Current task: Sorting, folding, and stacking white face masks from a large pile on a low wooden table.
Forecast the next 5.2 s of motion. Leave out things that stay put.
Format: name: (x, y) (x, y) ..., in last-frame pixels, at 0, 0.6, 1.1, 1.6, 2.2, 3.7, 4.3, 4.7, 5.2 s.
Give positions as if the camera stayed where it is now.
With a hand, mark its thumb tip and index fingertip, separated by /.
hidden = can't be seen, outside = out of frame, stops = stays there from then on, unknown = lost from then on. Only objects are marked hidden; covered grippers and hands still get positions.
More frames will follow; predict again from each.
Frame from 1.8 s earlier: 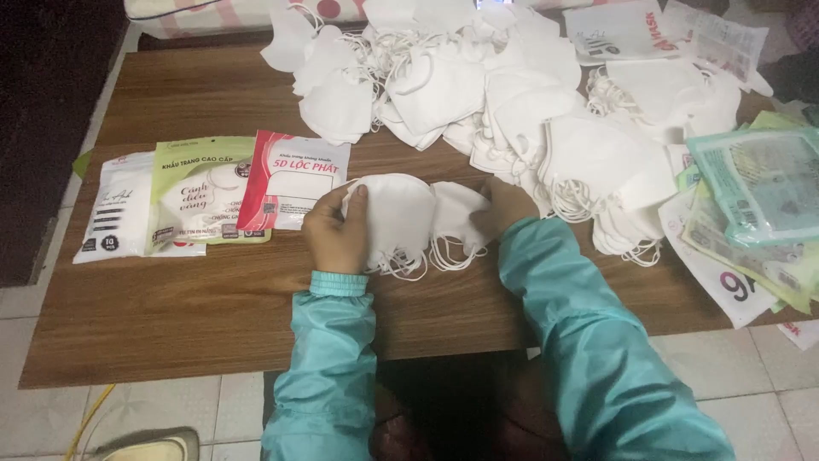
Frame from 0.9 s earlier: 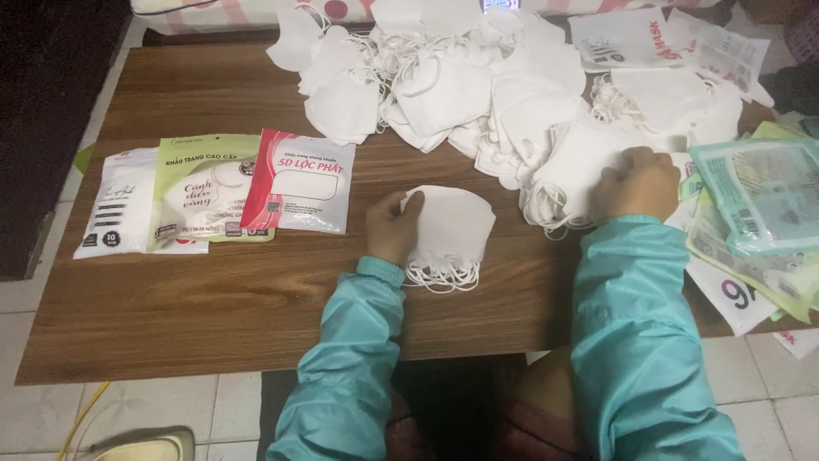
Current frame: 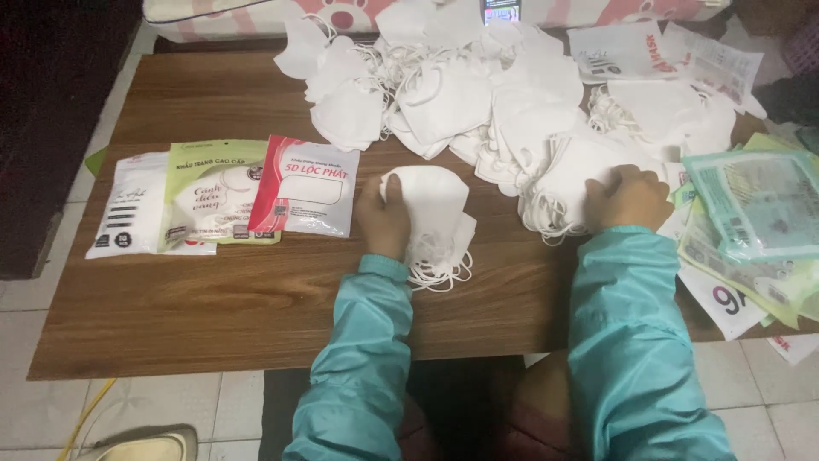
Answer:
stack of white face masks: (426, 205) (384, 210) (371, 212) (405, 216) (415, 205) (381, 212) (414, 226) (398, 216) (388, 214)
white face mask: hidden hidden hidden (499, 198) (419, 205) hidden hidden hidden hidden
white face mask: hidden hidden hidden hidden hidden (466, 201) (435, 229) (405, 216) hidden
left hand: (392, 182)/(394, 180) (349, 206)/(350, 182) (341, 206)/(341, 193) (384, 197)/(384, 195) (373, 197)/(368, 184) (367, 192)/(367, 186) (401, 208)/(402, 192) (368, 204)/(371, 188) (362, 203)/(366, 188)
right hand: (592, 185)/(616, 176) (591, 194)/(613, 182) (594, 198)/(606, 189) (524, 193)/(538, 178) (467, 204)/(469, 196) (497, 194)/(500, 185) (462, 203)/(461, 201) (464, 226)/(482, 191) (489, 195)/(491, 185)

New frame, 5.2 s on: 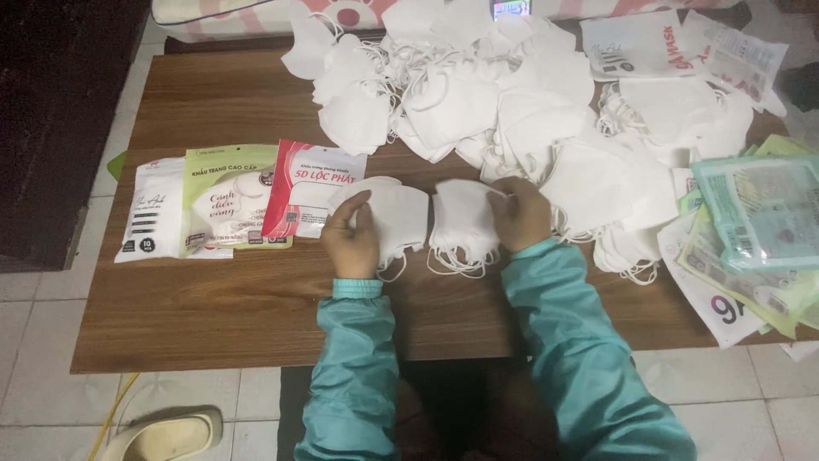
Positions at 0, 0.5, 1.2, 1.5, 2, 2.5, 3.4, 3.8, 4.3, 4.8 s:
stack of white face masks: (390, 218) (429, 240) (401, 218) (399, 217) (402, 223) (432, 234) (415, 220) (401, 218) (430, 233) (372, 205)
white face mask: (466, 207) (440, 241) (404, 218) hidden hidden hidden hidden hidden hidden hidden
white face mask: hidden hidden hidden hidden (468, 217) (442, 234) (432, 240) (456, 214) (435, 231) hidden
left hand: (364, 208)/(368, 193) (410, 216)/(409, 212) (371, 204)/(371, 200) (370, 206)/(369, 201) (384, 206)/(382, 201) (403, 208)/(411, 210) (377, 203)/(385, 201) (365, 201)/(363, 193) (393, 199)/(401, 202) (327, 199)/(324, 194)
right hand: (492, 197)/(495, 186) (453, 217)/(452, 210) (470, 224)/(484, 195) (483, 210)/(483, 199) (494, 195)/(492, 185) (467, 206)/(461, 202) (450, 225)/(464, 209) (485, 206)/(484, 193) (462, 220)/(467, 206) (467, 230)/(485, 200)

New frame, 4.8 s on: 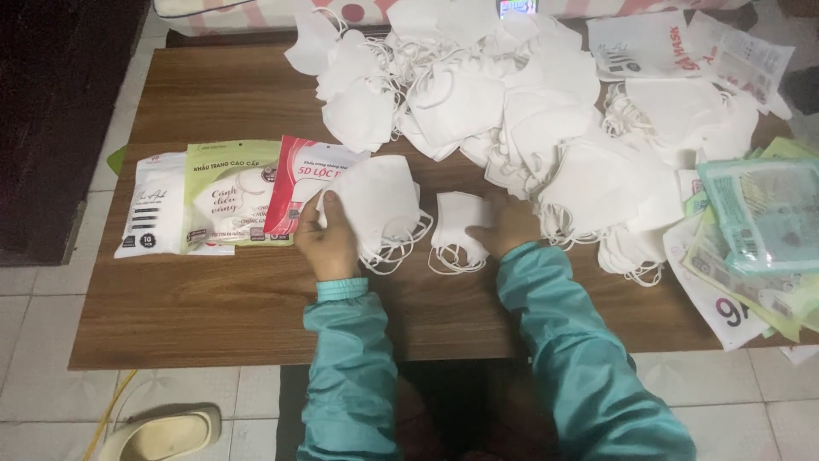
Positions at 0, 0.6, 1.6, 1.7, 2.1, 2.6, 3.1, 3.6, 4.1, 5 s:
stack of white face masks: (376, 202) (383, 203) (436, 243) (431, 243) (415, 231) (422, 229) (404, 215) (433, 226) (465, 229) (394, 209)
small stack of white face masks: (459, 223) (476, 207) (480, 191) (480, 191) (477, 198) (473, 206) (463, 212) (485, 192) hidden hidden
left hand: (331, 195)/(328, 190) (338, 195)/(337, 188) (416, 209)/(417, 212) (411, 208)/(414, 210) (392, 201)/(398, 203) (403, 204)/(385, 203) (368, 200)/(361, 185) (409, 205)/(414, 196) (441, 201)/(439, 201) (363, 205)/(339, 173)
right hand: (470, 229)/(488, 199) (490, 211)/(507, 187) (461, 241)/(460, 223) (463, 232)/(465, 215) (493, 218)/(494, 202) (478, 207)/(481, 199) (475, 226)/(486, 208) (489, 217)/(494, 186) (487, 223)/(482, 199) (459, 233)/(487, 194)

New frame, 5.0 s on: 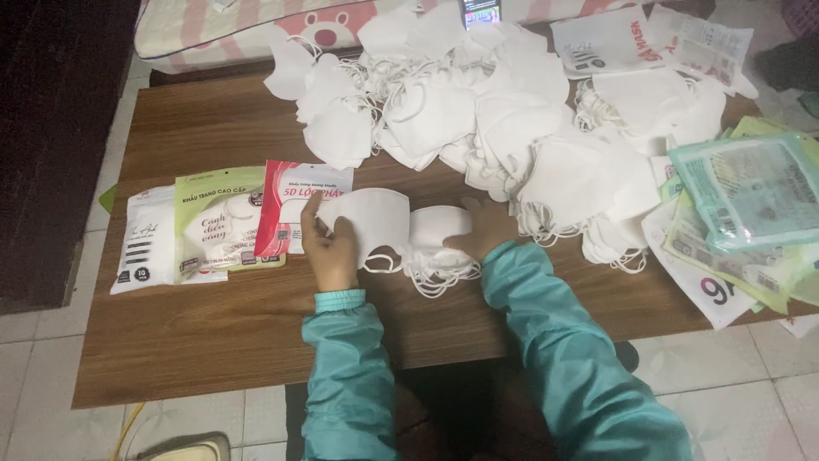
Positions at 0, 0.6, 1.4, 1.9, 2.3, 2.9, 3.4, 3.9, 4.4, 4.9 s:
stack of white face masks: (371, 222) (380, 231) (408, 236) (365, 219) (369, 223) (365, 223) (364, 223) (366, 223) (398, 239) (413, 244)
small stack of white face masks: (439, 236) (451, 224) (461, 240) (444, 226) (448, 225) (446, 226) (444, 234) stops
left hand: (340, 221)/(314, 192) (346, 217)/(335, 193) (372, 213)/(379, 206) (346, 211)/(349, 201) (340, 212)/(343, 202) (344, 211)/(346, 202) (344, 212)/(345, 202) (347, 211)/(348, 202) (378, 219)/(382, 213) (389, 222)/(389, 212)
right hand: (440, 239)/(465, 199) (483, 203)/(483, 190) (446, 220)/(446, 216) (468, 206)/(467, 194) (462, 225)/(484, 182) (479, 200)/(476, 192) (479, 207)/(479, 196) (460, 222)/(468, 205) (438, 224)/(440, 217) (425, 230)/(428, 223)

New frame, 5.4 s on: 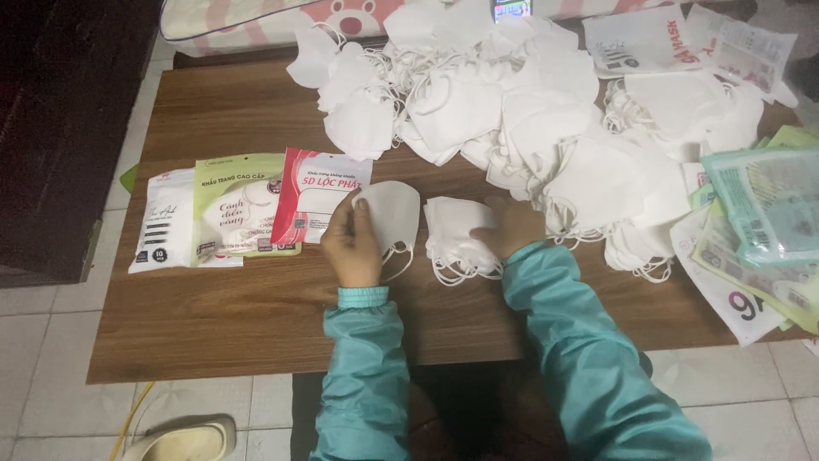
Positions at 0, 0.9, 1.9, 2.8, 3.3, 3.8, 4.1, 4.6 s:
stack of white face masks: (388, 215) (392, 219) (434, 245) (394, 214) (397, 221) (442, 248) (432, 239) (430, 235)
white face mask: hidden (465, 226) (439, 245) (394, 214) hidden hidden hidden hidden
white face mask: hidden hidden hidden hidden (469, 228) (449, 249) (450, 232) (442, 228)
left hand: (359, 204)/(358, 192) (370, 205)/(370, 194) (413, 223)/(415, 202) (365, 215)/(372, 197) (391, 207)/(392, 201) (421, 224)/(418, 212) (414, 216)/(415, 212) (399, 210)/(403, 208)
right hand: (475, 231)/(489, 201) (483, 211)/(484, 199) (443, 231)/(454, 226) (470, 233)/(489, 205) (481, 220)/(483, 210) (453, 232)/(456, 227) (465, 218)/(467, 208) (467, 215)/(467, 201)

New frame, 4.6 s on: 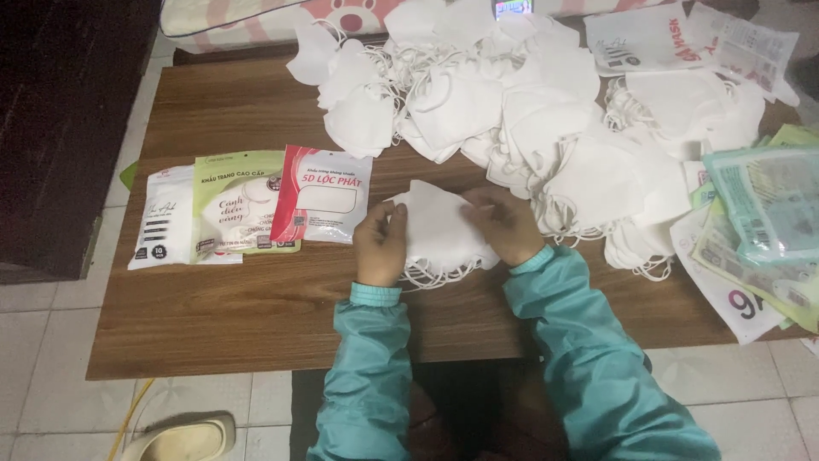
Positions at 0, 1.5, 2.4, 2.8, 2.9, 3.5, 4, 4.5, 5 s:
stack of white face masks: (430, 233) (419, 217) (382, 200) (389, 201) (390, 201) (408, 210) (399, 208) (402, 221) (387, 241)
small stack of white face masks: (464, 231) (464, 231) (464, 231) (464, 231) (464, 231) (464, 231) (492, 219) (480, 233) (491, 266)
white face mask: (442, 227) (422, 217) hidden hidden hidden hidden hidden hidden hidden
left hand: (398, 208)/(403, 206) (405, 217)/(416, 199) (368, 211)/(368, 192) (373, 209)/(375, 191) (375, 209)/(377, 192) (401, 201)/(401, 200) (376, 207)/(357, 202) (371, 223)/(377, 206) (363, 238)/(368, 223)
right hand: (467, 214)/(467, 199) (471, 199)/(471, 194) (491, 219)/(498, 193) (499, 211)/(502, 191) (499, 209)/(502, 192) (484, 209)/(479, 200) (485, 201)/(497, 185) (487, 217)/(499, 188) (504, 201)/(502, 189)

